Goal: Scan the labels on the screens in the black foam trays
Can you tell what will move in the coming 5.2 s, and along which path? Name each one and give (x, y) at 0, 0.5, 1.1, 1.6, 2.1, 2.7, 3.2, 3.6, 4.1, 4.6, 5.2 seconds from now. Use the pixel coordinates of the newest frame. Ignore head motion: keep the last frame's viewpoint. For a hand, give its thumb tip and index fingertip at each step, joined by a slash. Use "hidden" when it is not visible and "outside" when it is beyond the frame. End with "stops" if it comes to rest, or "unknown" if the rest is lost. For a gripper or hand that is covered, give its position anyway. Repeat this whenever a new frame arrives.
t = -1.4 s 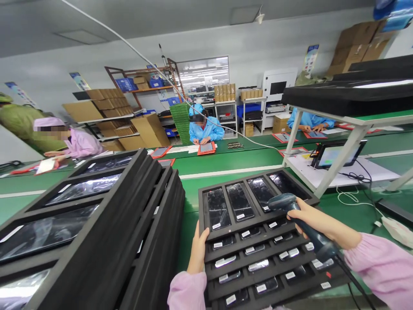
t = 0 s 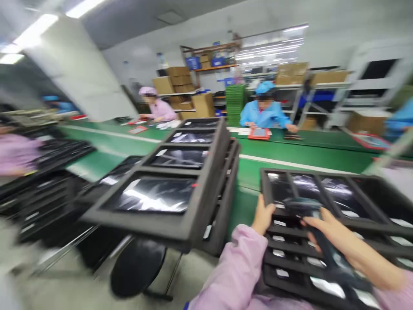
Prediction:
handheld barcode scanner: (319, 232) (323, 241) (327, 253) (343, 259) (382, 271) outside outside outside outside outside outside
stack of black foam trays with screens: hidden hidden (344, 222) (339, 223) (333, 230) (328, 230) (331, 231) (330, 233) stops

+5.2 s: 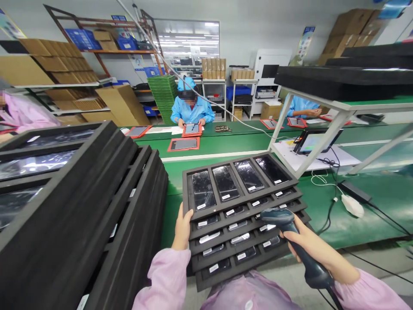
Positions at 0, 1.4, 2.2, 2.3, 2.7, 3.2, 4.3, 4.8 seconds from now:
handheld barcode scanner: (297, 241) (233, 276) (266, 278) (272, 279) (282, 281) (308, 260) (340, 263) (323, 276)
right hand: (282, 233)/(280, 213) (216, 269)/(229, 235) (247, 267)/(254, 241) (253, 265)/(259, 240) (268, 267)/(269, 239) (291, 250)/(289, 225) (325, 249)/(316, 228) (312, 265)/(304, 237)

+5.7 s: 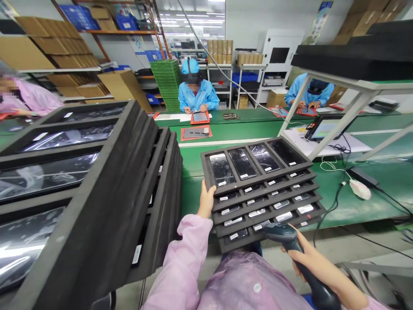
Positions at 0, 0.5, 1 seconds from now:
handheld barcode scanner: (300, 258) (289, 258) (267, 260)
right hand: (289, 249)/(287, 223) (279, 255)/(279, 227) (261, 259)/(260, 231)

